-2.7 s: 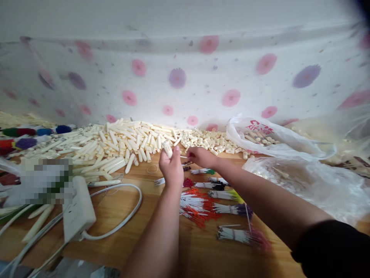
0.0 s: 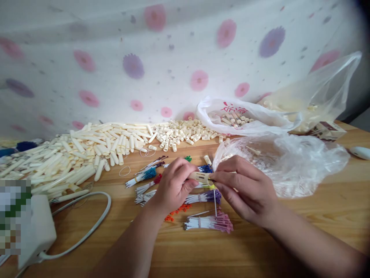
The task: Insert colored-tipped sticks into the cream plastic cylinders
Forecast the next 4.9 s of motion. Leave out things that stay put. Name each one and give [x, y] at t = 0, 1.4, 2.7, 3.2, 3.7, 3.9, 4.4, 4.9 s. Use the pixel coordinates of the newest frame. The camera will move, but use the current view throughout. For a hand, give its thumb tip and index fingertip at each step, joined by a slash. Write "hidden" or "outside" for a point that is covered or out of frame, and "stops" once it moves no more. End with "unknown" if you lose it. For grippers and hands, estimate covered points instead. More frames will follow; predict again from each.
cream slotted plastic cylinder: [201, 178] [197, 168] [146, 156] [184, 166] [185, 167] [183, 170] [192, 183] [195, 179]
brown-tipped stick: [210, 181] [205, 167] hidden hidden hidden hidden hidden hidden
teal-tipped stick: hidden hidden [162, 170] [192, 174] [195, 170] [233, 165] [209, 192] [202, 180]
left hand: [198, 180]/[202, 171] [194, 171]/[191, 164] [154, 165]/[153, 165] [188, 179]/[187, 179] [193, 174]/[189, 175] [193, 172]/[190, 174] [200, 179]/[199, 183] [197, 185]/[197, 173]
right hand: [221, 183]/[209, 181] [211, 169]/[207, 168] [168, 166]/[171, 169] [195, 179]/[191, 175] [202, 172]/[201, 171] [242, 175]/[242, 171] [220, 199]/[210, 199] [210, 181]/[207, 185]

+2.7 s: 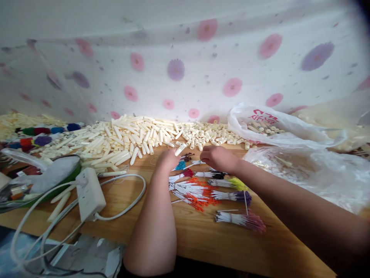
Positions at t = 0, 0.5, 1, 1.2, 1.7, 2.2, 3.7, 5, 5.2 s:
cream slotted plastic cylinder: [180, 149] [222, 162] [225, 162] [224, 165] [232, 177] [239, 173] [232, 164] [215, 160] [216, 165]
teal-tipped stick: [195, 163] [234, 170] [239, 166] [298, 162] [274, 180] [252, 174] [236, 165] hidden hidden
left hand: [186, 158]/[184, 158] [227, 174]/[224, 174] [233, 170]/[228, 170] [235, 168]/[230, 169] [240, 175]/[239, 179] [245, 178]/[237, 170] [232, 166]/[222, 164] [227, 163]/[222, 169] [234, 169]/[228, 174]
right hand: [203, 160]/[203, 164] [236, 174]/[233, 170] [247, 168]/[245, 167] [304, 172]/[312, 167] [283, 189]/[280, 185] [260, 176]/[258, 179] [248, 164]/[242, 165] [247, 160]/[245, 161] [242, 165]/[243, 168]

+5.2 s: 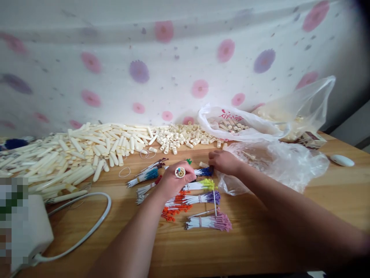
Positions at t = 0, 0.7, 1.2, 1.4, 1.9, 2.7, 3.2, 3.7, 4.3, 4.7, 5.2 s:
cream slotted plastic cylinder: [180, 172] [189, 178] [192, 178] [192, 179] [192, 183] [158, 157] [168, 161] [165, 159] [170, 159] [173, 163] [165, 161]
dark blue tweezers: hidden [233, 187] [230, 189] [230, 190] [233, 193] [205, 159] stops
pink-tipped stick: [214, 202] [214, 202] [214, 202] [214, 202] [214, 202] [214, 202] [216, 203] [215, 157] hidden hidden hidden
left hand: [196, 174]/[192, 179] [199, 174]/[200, 176] [202, 175]/[203, 174] [202, 176]/[202, 178] [205, 181]/[202, 187] [177, 158]/[178, 159] [183, 161]/[183, 163] [180, 160]/[180, 162] [182, 161]/[182, 164] [185, 164]/[185, 167] [180, 161]/[179, 163]
right hand: [212, 165]/[214, 167] [231, 190]/[232, 192] [224, 190]/[222, 193] [223, 189]/[221, 193] [223, 193]/[220, 198] [217, 164]/[213, 162] [216, 194]/[216, 200] [220, 164]/[220, 163] [209, 202]/[214, 208] [208, 203]/[210, 207] [204, 199]/[208, 205]

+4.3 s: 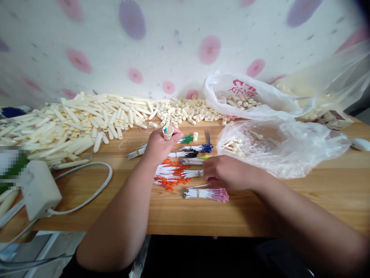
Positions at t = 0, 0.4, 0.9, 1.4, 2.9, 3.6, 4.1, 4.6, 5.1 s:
cream slotted plastic cylinder: [168, 132] [171, 136] [162, 134] [129, 131] [168, 158] [148, 149] [149, 136] [159, 141] [175, 145]
red-tipped stick: hidden hidden hidden hidden [175, 154] [173, 155] [230, 142] [207, 147] [182, 153]
clear plastic bag of cream parts: [283, 148] [283, 148] [283, 148] [283, 148] [283, 148] [283, 148] [293, 147] [318, 152] [318, 152]
left hand: [181, 135]/[181, 138] [185, 138]/[184, 141] [178, 134]/[178, 136] [147, 127]/[150, 126] [172, 163]/[169, 167] [162, 149]/[163, 152] [152, 139]/[151, 133] [162, 144]/[159, 145] [173, 147]/[172, 146]
right hand: [207, 176]/[211, 182] [205, 178]/[207, 181] [202, 173]/[206, 179] [160, 156]/[160, 158] [175, 160]/[174, 161] [187, 144]/[189, 146] [239, 130]/[238, 138] unknown

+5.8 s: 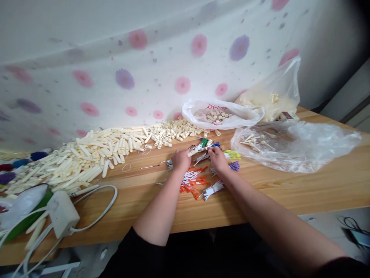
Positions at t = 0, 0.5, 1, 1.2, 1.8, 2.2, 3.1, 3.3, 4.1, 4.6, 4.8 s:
cream slotted plastic cylinder: [194, 151] [199, 143] [204, 140] [207, 155] [179, 157] [185, 163] [191, 168] [192, 169] [192, 161] [194, 157] [193, 156]
red-tipped stick: [201, 158] [221, 146] [220, 148] [213, 163] [191, 151] [191, 154] [192, 163] [192, 164] [194, 160] [194, 156] [194, 156]
left hand: [191, 155]/[190, 153] [199, 147]/[197, 146] [210, 142]/[209, 143] [216, 160]/[215, 164] [189, 154]/[190, 154] [193, 159]/[191, 164] [197, 167]/[191, 172] [196, 169]/[192, 173] [194, 164]/[192, 164] [194, 161]/[187, 165] [194, 160]/[186, 163]
right hand: [207, 149]/[209, 153] [235, 133]/[236, 138] [231, 140]/[231, 144] [219, 150]/[218, 153] [197, 148]/[197, 149] unknown

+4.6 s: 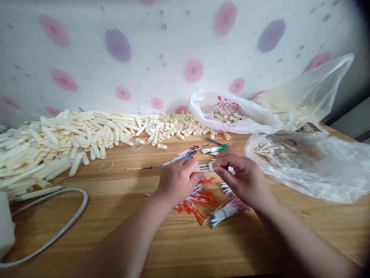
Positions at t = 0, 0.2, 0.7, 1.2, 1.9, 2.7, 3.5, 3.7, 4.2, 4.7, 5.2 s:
cream slotted plastic cylinder: [205, 167] [204, 165] [142, 146] [143, 162] [154, 173] [184, 146] [179, 173] [183, 176] [185, 175] [180, 170] [176, 178]
orange-tipped stick: hidden hidden hidden hidden hidden hidden hidden hidden [197, 170] [196, 171] [200, 192]
left hand: [207, 173]/[193, 175] [205, 171]/[191, 173] [150, 155]/[148, 154] [142, 169]/[141, 170] [154, 181]/[156, 180] [180, 152]/[178, 153] [187, 176]/[184, 178] [188, 178]/[188, 179] [186, 182]/[181, 184] [193, 177]/[190, 184] [198, 191]/[196, 195]
right hand: [216, 167]/[215, 172] [213, 166]/[215, 173] [226, 150]/[226, 152] [221, 152]/[219, 153] [207, 171]/[204, 172] [199, 183]/[195, 186] [192, 183]/[189, 182] [194, 182]/[193, 185] [201, 170]/[197, 169] [202, 171]/[193, 163] [205, 192]/[201, 195]

